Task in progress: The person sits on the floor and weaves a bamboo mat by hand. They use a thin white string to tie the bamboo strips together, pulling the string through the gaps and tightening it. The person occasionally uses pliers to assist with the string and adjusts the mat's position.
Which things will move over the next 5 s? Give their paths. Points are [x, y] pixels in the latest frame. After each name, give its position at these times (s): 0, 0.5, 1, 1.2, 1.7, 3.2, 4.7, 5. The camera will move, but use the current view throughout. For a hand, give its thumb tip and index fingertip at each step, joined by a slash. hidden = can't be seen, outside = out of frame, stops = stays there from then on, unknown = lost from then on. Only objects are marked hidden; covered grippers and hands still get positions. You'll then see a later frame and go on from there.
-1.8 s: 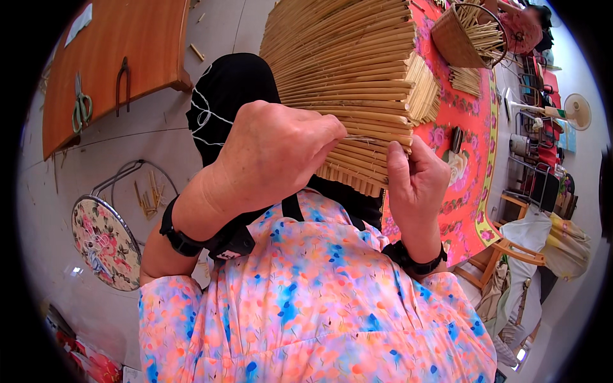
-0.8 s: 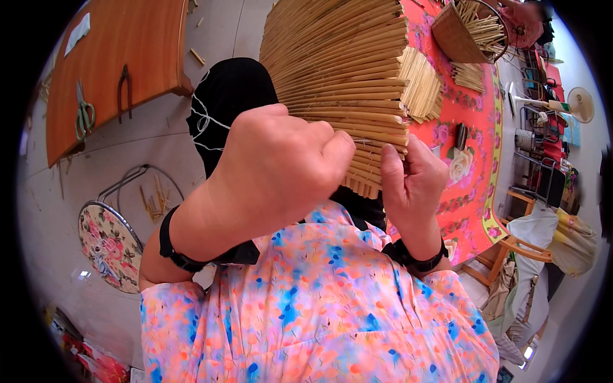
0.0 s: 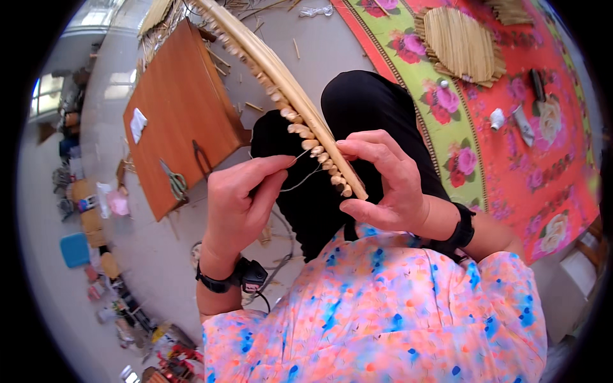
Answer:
woven bamboo mat: [278, 91] [282, 72] [273, 78] [273, 77] [276, 76] [277, 55] outside [334, 9]
thin white string: [302, 180] hidden hidden hidden hidden hidden [227, 162] [244, 162]
metal sewing needle: [302, 154] hidden hidden hidden hidden [348, 120] hidden hidden
left hand: [281, 174]/[287, 160] [278, 172]/[280, 164] [267, 187]/[271, 179] [266, 184]/[268, 177] [273, 175]/[274, 166] [246, 140]/[237, 119] [330, 9]/[320, 5] [353, 26]/[338, 7]
right hand: [342, 204]/[343, 138] [335, 199]/[334, 141] [339, 200]/[331, 145] [338, 199]/[328, 148] [343, 198]/[332, 145] [345, 191]/[335, 131] outside outside

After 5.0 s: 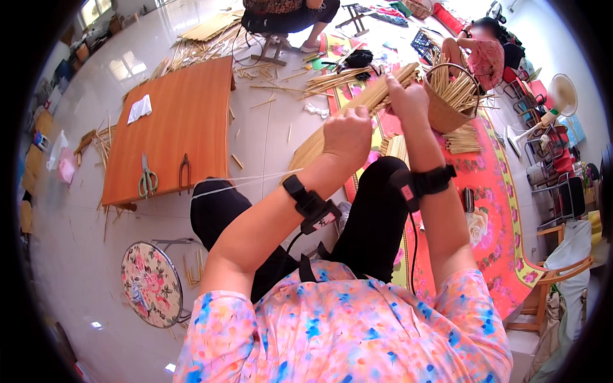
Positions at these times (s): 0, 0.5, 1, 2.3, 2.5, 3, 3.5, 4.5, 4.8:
woven bamboo mat: [352, 113] [334, 122] [325, 125] [313, 129] [322, 132] [321, 129] [317, 128] [321, 131] [317, 127]
dark brown pliers: [185, 171] [185, 171] [185, 171] [192, 166] [222, 143] [321, 113] [326, 109] [182, 159] [182, 151]
thin white string: [244, 182] [310, 228] hidden hidden hidden [322, 109] [333, 119] [349, 134] [337, 134]
left hand: [359, 126]/[357, 112] [359, 247]/[365, 227] [388, 279]/[397, 263] [202, 169]/[196, 173] [222, 140]/[228, 146] [344, 143]/[336, 136] [346, 138]/[338, 130] [192, 169]/[188, 171] [213, 137]/[205, 129]
right hand: [388, 74]/[393, 96] [382, 52]/[384, 62] [368, 51]/[367, 63] [367, 86]/[361, 92] [372, 86]/[366, 97] [364, 86]/[363, 96] [358, 83]/[357, 92] [368, 87]/[368, 100] [364, 86]/[364, 99]

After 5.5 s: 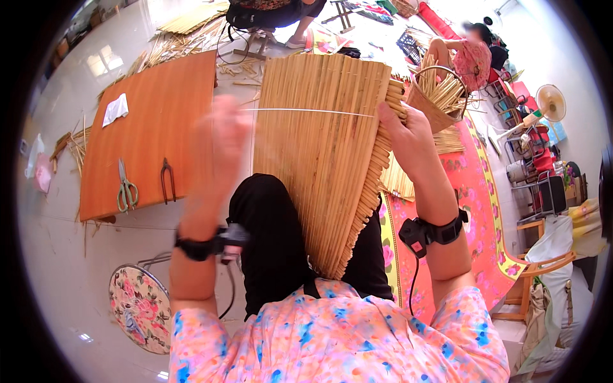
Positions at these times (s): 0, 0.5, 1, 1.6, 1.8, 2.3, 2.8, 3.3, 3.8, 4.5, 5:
woven bamboo mat: [326, 148] [321, 148] [327, 148] [320, 148] [325, 150] [322, 148] [319, 144] [320, 136] [319, 142] [323, 152] [323, 152]
thin white string: [297, 109] [260, 158] [312, 106] [262, 157] [308, 109] [259, 124] [260, 134] [255, 134] [229, 104] [210, 224] [244, 210]
left hand: [239, 110]/[233, 114] [164, 136]/[166, 136] [284, 106]/[284, 105] [185, 117]/[176, 109] [335, 123]/[325, 108] [211, 106]/[229, 101] [219, 116]/[227, 123] [202, 125]/[210, 130] [179, 117]/[203, 100] [81, 148]/[206, 63] [159, 121]/[232, 95]
right hand: [378, 103]/[374, 115] [372, 101]/[370, 111] [372, 102]/[367, 113] [370, 102]/[368, 117] [365, 101]/[363, 115] [367, 104]/[361, 112] [351, 125]/[361, 124] [348, 129]/[357, 125] [365, 123]/[372, 111] [268, 203]/[268, 160] [293, 185]/[292, 179]

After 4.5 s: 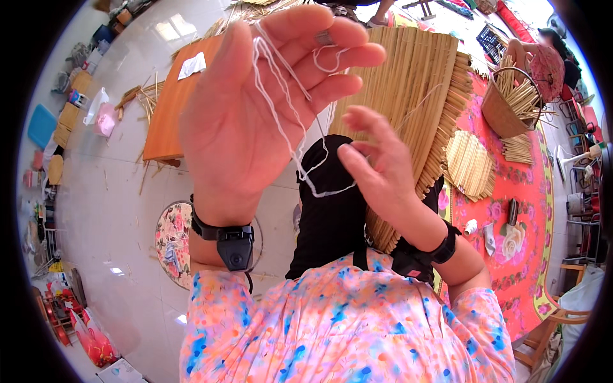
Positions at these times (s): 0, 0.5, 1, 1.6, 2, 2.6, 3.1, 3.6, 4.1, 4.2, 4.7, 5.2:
woven bamboo mat: [407, 115] [407, 115] [407, 115] [407, 115] [407, 115] [402, 104] [405, 94] [405, 90] [407, 89] [407, 91] [408, 86] [373, 65]
thin white string: [292, 129] [318, 148] [318, 123] [359, 155] [360, 170] [374, 146] [415, 116] [417, 112] [417, 111] [417, 112] [412, 113] [324, 130]
metal sewing needle: hidden hidden hidden hidden [359, 164] [394, 122] [419, 92] [417, 87] [418, 87] [417, 88] [416, 86] [325, 96]
left hand: [186, 51]/[307, 7] [255, 53]/[322, 45] [276, 62]/[336, 40] [227, 102]/[227, 90] [335, 166]/[343, 157] [378, 93]/[379, 89] [397, 94]/[402, 90] [397, 92]/[403, 85] [397, 91]/[403, 85] [397, 91]/[402, 86] [391, 90]/[399, 84] [309, 100]/[318, 88]
right hand: [341, 151]/[347, 113] [368, 136]/[368, 131] [332, 144]/[324, 141] [379, 142]/[378, 137] [377, 163]/[374, 158] [435, 113]/[441, 100] [432, 118]/[443, 115] [431, 118]/[441, 113] [431, 115]/[441, 107] [430, 117]/[441, 109] [424, 120]/[433, 107] [358, 144]/[379, 86]

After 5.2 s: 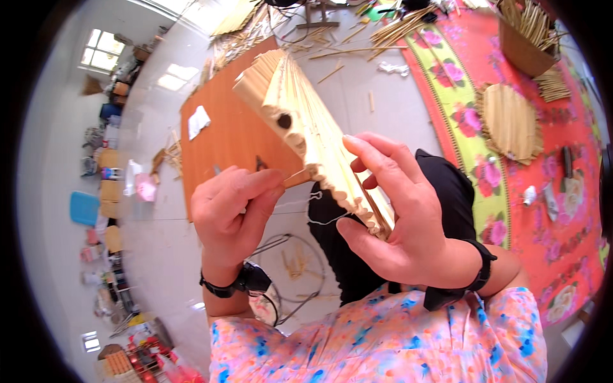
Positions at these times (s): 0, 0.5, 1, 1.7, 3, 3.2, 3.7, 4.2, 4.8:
woven bamboo mat: [314, 134] [294, 149] [293, 147] [285, 144] [290, 139] [293, 137] [348, 135] [392, 81] [446, 68]
thin white string: [312, 203] hidden hidden hidden hidden hidden [337, 224] stops
metal sewing needle: [292, 175] hidden hidden hidden [340, 163] [353, 158] hidden hidden hidden
left hand: [278, 187]/[276, 176] [255, 205]/[244, 197] [255, 212]/[242, 203] [259, 204]/[252, 198] [279, 185]/[269, 182] [288, 187]/[260, 176] [275, 74]/[270, 33] [352, 66]/[354, 18] [434, 142]/[425, 117]
right hand: [347, 223]/[348, 141] [337, 229]/[324, 175] [337, 231]/[323, 171] [338, 230]/[318, 160] [342, 221]/[322, 159] [344, 216]/[327, 156] [354, 132]/[334, 79] [438, 62]/[409, 33] [452, 68]/[454, 104]

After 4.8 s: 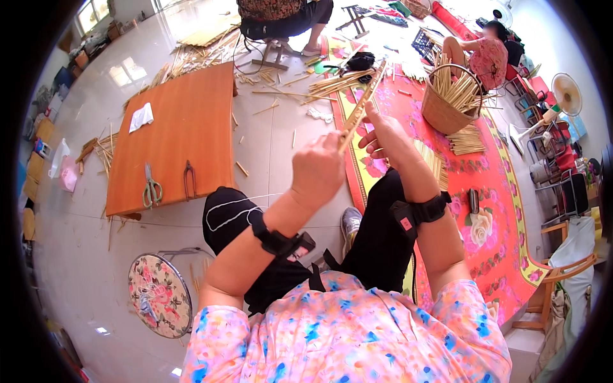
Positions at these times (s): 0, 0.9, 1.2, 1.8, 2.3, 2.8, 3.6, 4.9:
woven bamboo mat: [362, 107] [357, 159] [343, 161] [349, 160] [345, 153] [339, 155] [341, 158] [330, 155]
dark brown pliers: [190, 176] [190, 176] [185, 172] [249, 139] [348, 184] [337, 191] [187, 170] [196, 174]
thin white string: [235, 213] [235, 213] [235, 213] [235, 213] [235, 213] [277, 201] [353, 187] [345, 180]
left hand: [343, 153]/[339, 133] [330, 186]/[324, 160] [194, 164]/[180, 162] [246, 161]/[257, 154] [354, 210]/[351, 208] [340, 221]/[333, 221] [196, 177]/[189, 178] [334, 177]/[331, 181]
right hand: [366, 104]/[363, 133] [392, 165]/[393, 159] [391, 161]/[390, 154] [381, 146]/[389, 152] [378, 140]/[385, 146] [364, 150]/[372, 156] [373, 148]/[380, 155] [361, 162]/[369, 160]

